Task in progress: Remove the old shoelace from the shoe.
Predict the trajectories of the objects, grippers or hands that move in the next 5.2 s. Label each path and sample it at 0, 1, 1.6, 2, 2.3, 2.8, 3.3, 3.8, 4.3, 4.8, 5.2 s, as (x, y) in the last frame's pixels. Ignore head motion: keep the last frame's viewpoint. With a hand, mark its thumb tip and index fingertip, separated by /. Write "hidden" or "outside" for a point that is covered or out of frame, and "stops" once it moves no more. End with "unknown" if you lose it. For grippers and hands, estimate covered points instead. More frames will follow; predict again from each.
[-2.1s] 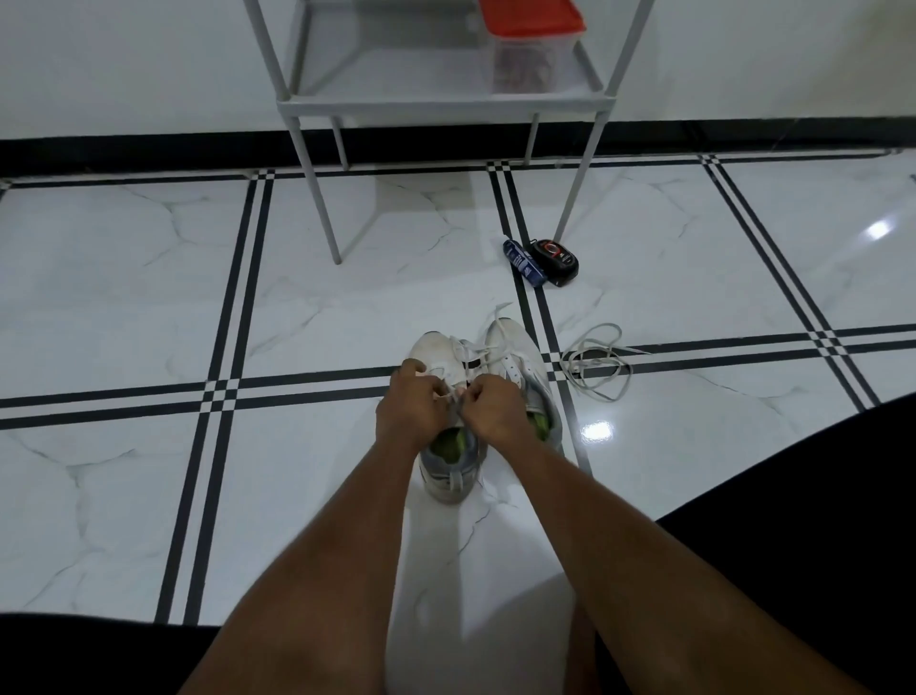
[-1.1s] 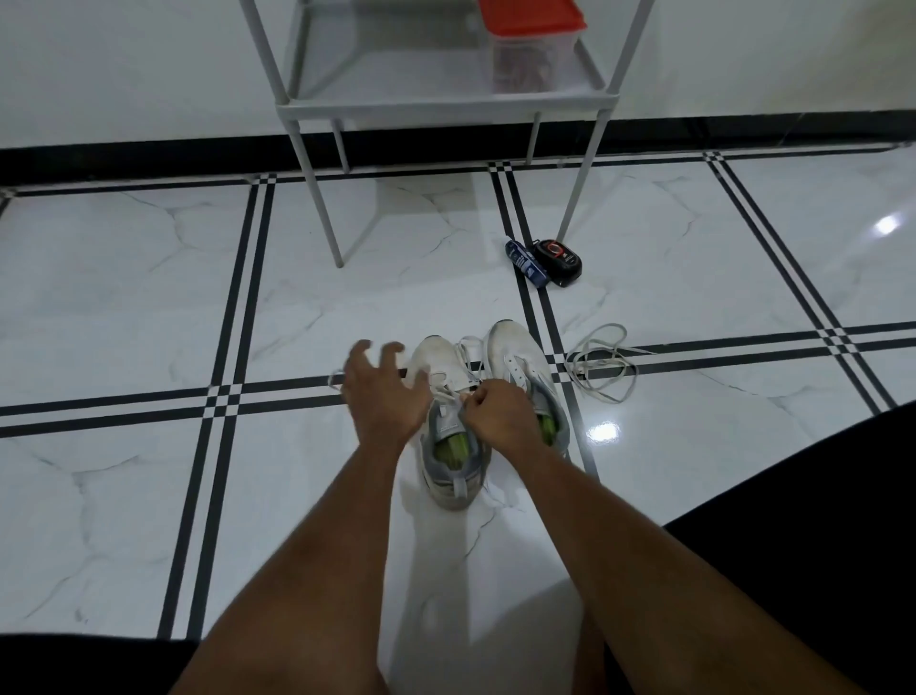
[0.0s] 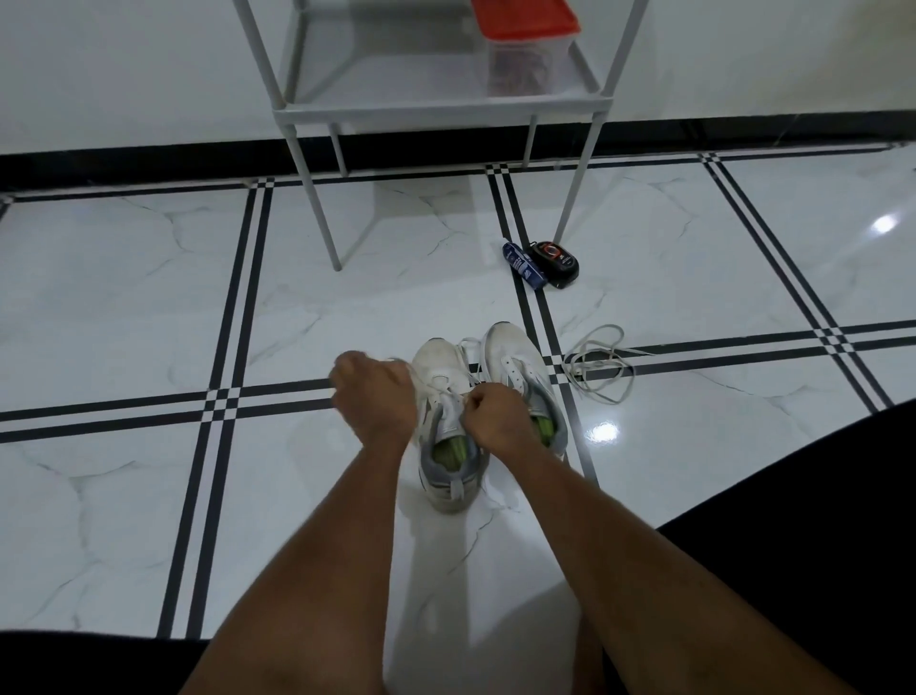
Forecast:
white and grey sneaker: (448, 426) (444, 429) (444, 430) (444, 430) (448, 429) (447, 432) (446, 431) (445, 432) (440, 442) stops
old off-white shoelace: (424, 381) (372, 381) (359, 370) (374, 373) (372, 388) (365, 392) (361, 391) (362, 393) (352, 397) stops
left hand: (387, 365)/(373, 369) (407, 368)/(393, 365) (379, 360)/(354, 350) (400, 370)/(391, 371) (435, 393)/(430, 393) (447, 403)/(436, 390) (433, 385)/(426, 383) (444, 401)/(435, 389) (433, 403)/(430, 406) (423, 421)/(424, 423) (423, 411)/(420, 427)
right hand: (472, 404)/(473, 417) (474, 409)/(472, 419) (475, 411)/(474, 423) (474, 408)/(479, 423) (473, 406)/(478, 424) (473, 406)/(481, 424) (474, 407)/(481, 425) (473, 410)/(479, 425) (459, 415)/(468, 427) (464, 419)/(470, 423) (459, 428)/(465, 426)

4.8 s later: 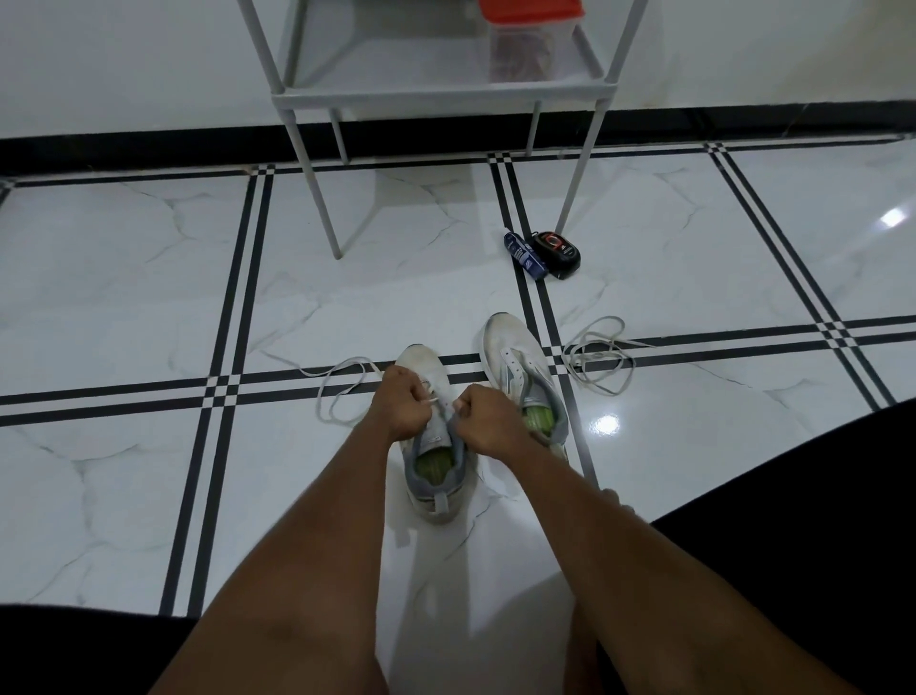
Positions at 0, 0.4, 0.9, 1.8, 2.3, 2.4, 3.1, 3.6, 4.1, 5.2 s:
old off-white shoelace: (352, 387) (351, 386) (355, 386) (365, 378) (369, 379) (369, 380) (386, 379) (388, 381) (399, 379) (414, 372)
left hand: (421, 410)/(422, 411) (421, 399)/(418, 415) (432, 397)/(429, 405) (417, 397)/(415, 398) (397, 410)/(403, 402) (397, 410)/(405, 403) (396, 413)/(398, 406) stops
right hand: (462, 408)/(468, 412) (457, 417)/(463, 415) (454, 403)/(459, 414) (465, 410)/(449, 376) (461, 392)/(462, 372) (439, 401)/(438, 393) (454, 348)/(448, 354) (436, 394)/(437, 391) (431, 374)/(428, 374) (443, 333)/(442, 337)

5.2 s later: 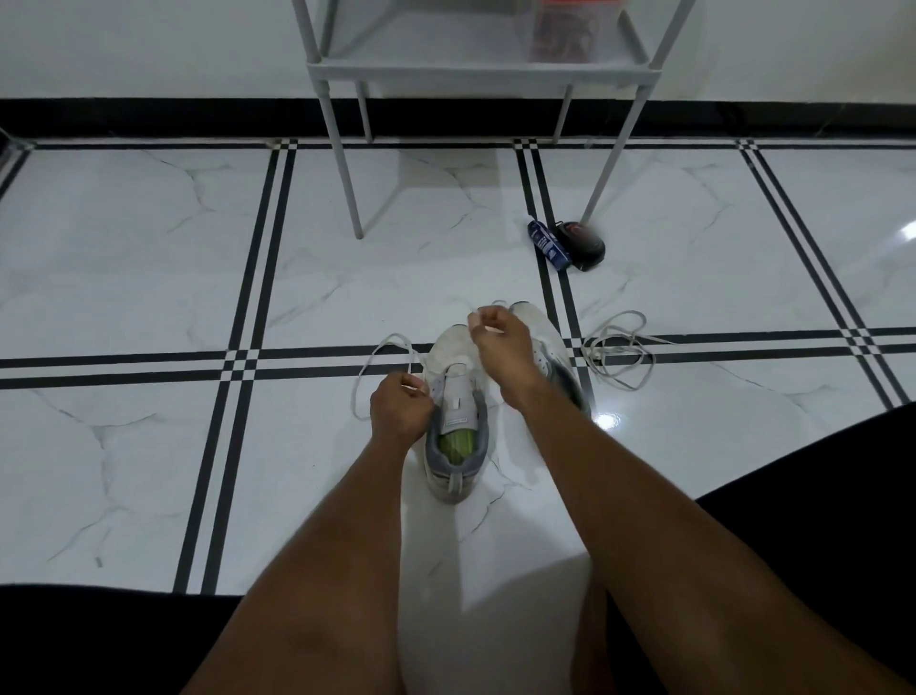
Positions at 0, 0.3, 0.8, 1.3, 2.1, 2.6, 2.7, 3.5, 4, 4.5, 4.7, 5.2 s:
white and grey sneaker: (457, 414) (460, 415) (463, 412) (464, 412) (464, 412) (463, 413) (464, 414) (462, 410) (465, 409) (462, 409) (465, 412) (474, 387)
old off-white shoelace: (437, 355) (431, 354) (418, 361) (412, 363) (432, 367) (413, 357) (409, 368) (418, 367) (399, 378) (406, 401) (407, 363) (566, 323)
left hand: (421, 399)/(423, 391) (401, 376)/(412, 386) (443, 381)/(437, 374) (387, 291)/(392, 312) (452, 374)/(445, 375) (418, 316)/(411, 334) (459, 368)/(443, 371) (449, 364)/(445, 371) (393, 367)/(406, 375) (404, 420)/(396, 415) (410, 376)/(409, 373) (594, 324)/(584, 320)
right hand: (469, 318)/(467, 321) (458, 355)/(505, 333) (440, 421)/(482, 385) (450, 417)/(480, 389) (448, 416)/(475, 392) (450, 417)/(475, 391) (448, 418)/(475, 393) (449, 414)/(474, 381) (455, 409)/(477, 384) (452, 408)/(475, 385) (466, 380)/(478, 385) (618, 290)/(568, 300)

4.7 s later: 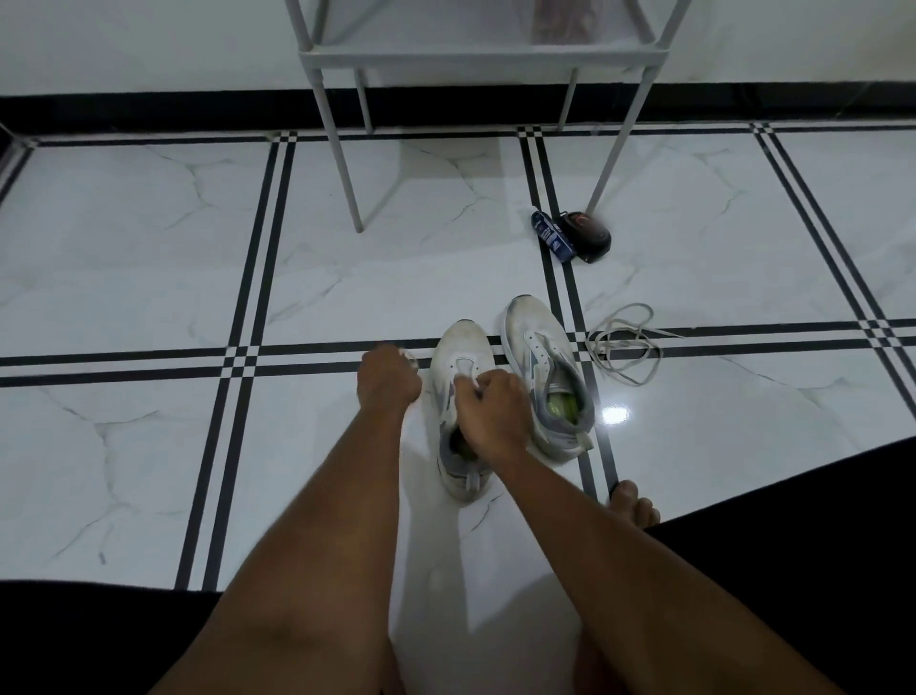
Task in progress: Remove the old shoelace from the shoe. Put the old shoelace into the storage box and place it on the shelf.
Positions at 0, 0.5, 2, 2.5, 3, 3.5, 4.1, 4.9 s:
white and grey sneaker: (462, 410) (471, 384) (406, 392) (372, 388) (370, 371) stops
white and grey sneaker: (548, 378) (548, 378) (466, 381) (433, 379) (470, 384) stops
old off-white shoelace: (406, 360) (564, 319) (629, 348) stops
clear plastic storage box: (568, 20) (568, 20) (568, 20) (568, 20) (568, 20) (568, 20) outside (536, 298)
red plastic lid: outside outside outside outside outside outside outside (548, 254)
left hand: (407, 373)/(406, 370) (594, 319)/(584, 315) (429, 379)/(409, 350) (410, 398)/(388, 363) (457, 297)/(452, 286) (566, 20)/outside outside (531, 259)/(507, 280)
right hand: (463, 377)/(477, 382) (619, 283)/(568, 294) (468, 374)/(470, 366) (434, 379)/(440, 369) (487, 293)/(475, 316) (618, 6)/(619, 10) outside (546, 280)/(553, 283)

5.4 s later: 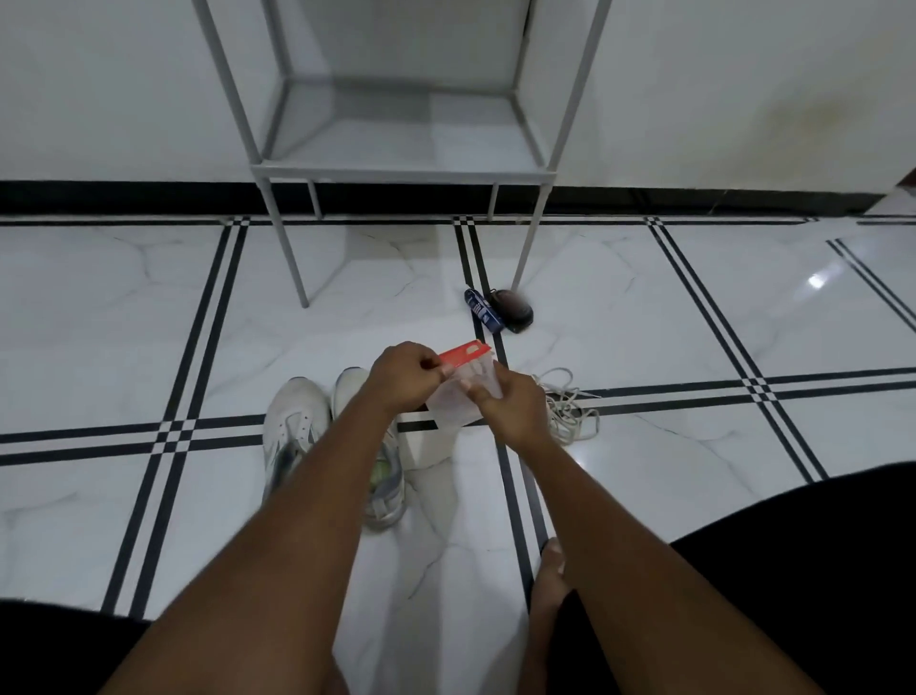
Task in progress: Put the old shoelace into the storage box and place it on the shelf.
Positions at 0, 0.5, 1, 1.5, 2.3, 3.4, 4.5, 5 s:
old off-white shoelace: (564, 410) (564, 410) (564, 410) (564, 410) (564, 410) (564, 410) (521, 411) (461, 363)
old off-white shoelace: (561, 403) (561, 403) (561, 403) (561, 403) (561, 403) (561, 403) (518, 408) (461, 362)
bunch of white shoelaces: hidden hidden hidden (455, 390) (431, 380) (442, 470) (441, 442) (441, 442)
clear plastic storage box: (462, 393) (461, 389) (519, 391) (454, 398) (451, 388) (446, 361) stops
red plastic lid: (461, 354) (453, 341) (411, 386) (443, 408) (440, 398) (441, 370) stops
left hand: (450, 366)/(442, 376) (423, 352)/(422, 366) (413, 411)/(396, 411) (436, 407)/(424, 439) (427, 420)/(446, 430) (432, 438)/(437, 444) (483, 443)/(485, 427) (432, 389)/(427, 376)
right hand: (466, 380)/(470, 377) (463, 372)/(473, 392) (575, 375)/(550, 392) (491, 433)/(489, 439) (439, 418)/(438, 365) (448, 482)/(449, 456) (535, 422)/(532, 432) (448, 345)/(457, 333)

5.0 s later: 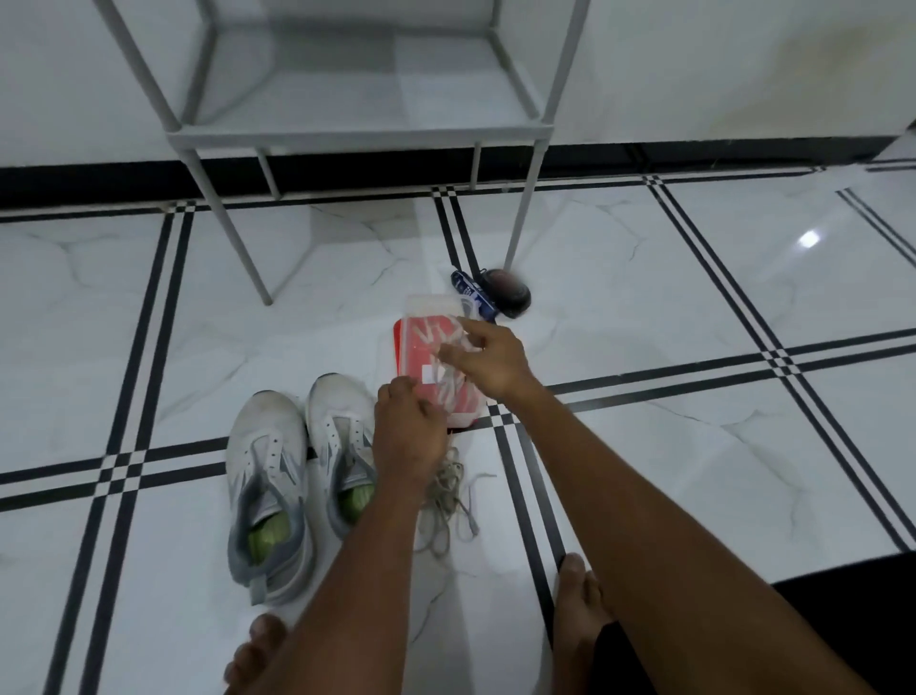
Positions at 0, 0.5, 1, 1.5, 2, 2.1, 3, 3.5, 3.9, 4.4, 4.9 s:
clear plastic storage box: (442, 360) (460, 353) (445, 372) (443, 374) (445, 374) (445, 374) (465, 363) (450, 375) stops
red plastic lid: (429, 364) (429, 364) (350, 310) (373, 332) (377, 340) (378, 341) (422, 357) (439, 382) (439, 370) (445, 367) (449, 368)
left hand: (423, 399)/(416, 383) (407, 353)/(414, 381) (360, 346)/(356, 354) (366, 356)/(364, 359) (368, 362)/(367, 365) (368, 362)/(367, 365) (438, 377)/(381, 376) (425, 383)/(404, 381) (392, 382)/(393, 381) (414, 374)/(401, 360) (424, 381)/(419, 379)
right hand: (438, 346)/(447, 330) (489, 389)/(481, 409) (485, 398)/(494, 413) (467, 326)/(473, 340) (448, 328)/(471, 323) (449, 324)/(464, 318) (472, 364)/(475, 365) (472, 381)/(480, 374) (461, 377)/(489, 350) (465, 364)/(483, 343) (468, 380)/(474, 390)

